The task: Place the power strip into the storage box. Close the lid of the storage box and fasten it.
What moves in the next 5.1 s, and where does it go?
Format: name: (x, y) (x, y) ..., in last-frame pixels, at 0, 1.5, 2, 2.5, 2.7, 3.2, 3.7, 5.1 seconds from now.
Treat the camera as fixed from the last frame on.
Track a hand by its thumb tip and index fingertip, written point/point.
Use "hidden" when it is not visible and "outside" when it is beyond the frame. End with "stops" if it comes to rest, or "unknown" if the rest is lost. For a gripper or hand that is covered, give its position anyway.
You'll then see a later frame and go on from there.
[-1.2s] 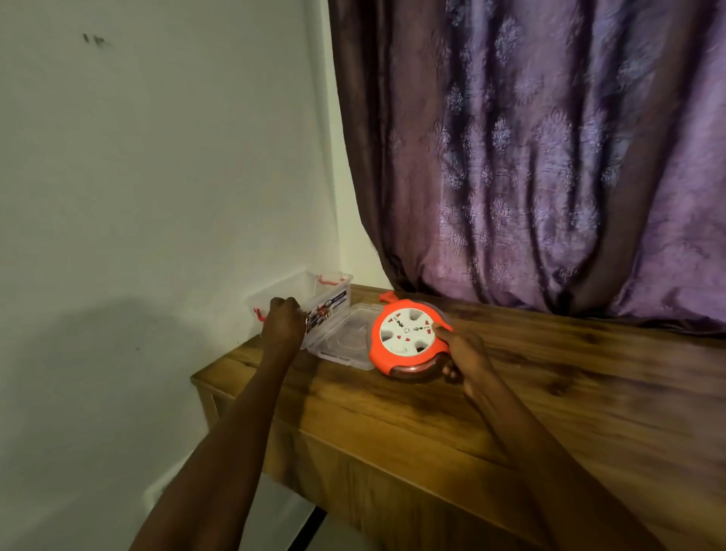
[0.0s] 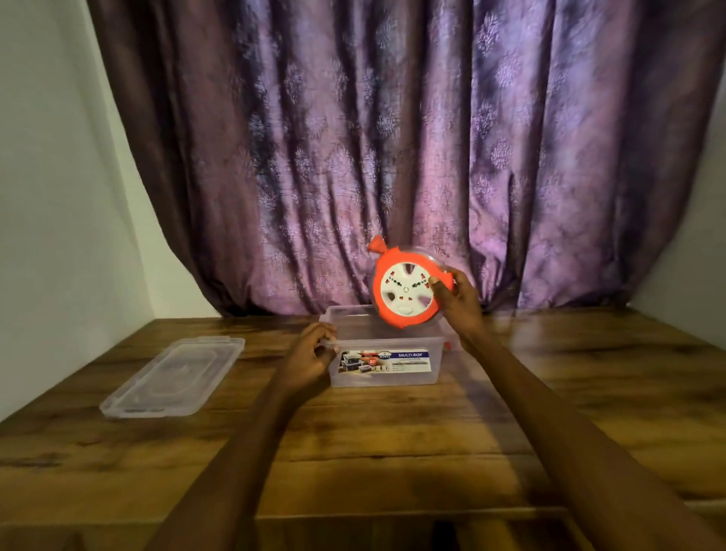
round orange and white power strip reel: (406, 289) (384, 333) stops
clear plastic box lid: (177, 375) (177, 375) (181, 374) (305, 293) (354, 299) (387, 273) (383, 278) (381, 321)
left hand: (336, 345)/(338, 342) (330, 346)/(317, 322) (216, 381)/(207, 379) (284, 333)/(288, 320) (328, 336)/(328, 333) (330, 299)/(319, 275) (308, 291)/(312, 285) (324, 321)/(332, 329)
right hand: (433, 281)/(437, 272) (403, 311)/(405, 310) (329, 337)/(325, 335) (383, 309)/(389, 271) (421, 303)/(404, 277) (438, 288)/(440, 280) (444, 268)/(451, 268) (438, 317)/(434, 321)

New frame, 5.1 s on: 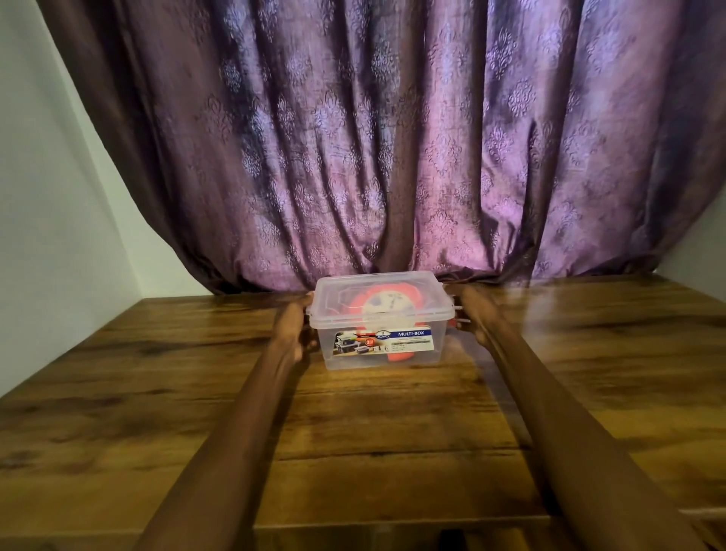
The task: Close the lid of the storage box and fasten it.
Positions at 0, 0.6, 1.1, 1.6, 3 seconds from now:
round orange and white power strip reel: (387, 311) (387, 311) (387, 311) (384, 312) (12, 357)
clear plastic storage box with label and red latches: (381, 331) (383, 334) (382, 335) (374, 336) (9, 384)
clear plastic box lid: (380, 298) (380, 298) (381, 298) (374, 299) (12, 346)
left hand: (317, 300)/(325, 309) (321, 300)/(329, 299) (328, 313)/(331, 293) (341, 324)/(335, 304) (17, 387)/outside
right hand: (444, 292)/(440, 297) (439, 290)/(428, 293) (434, 303)/(427, 281) (404, 314)/(416, 292) (65, 345)/(97, 313)

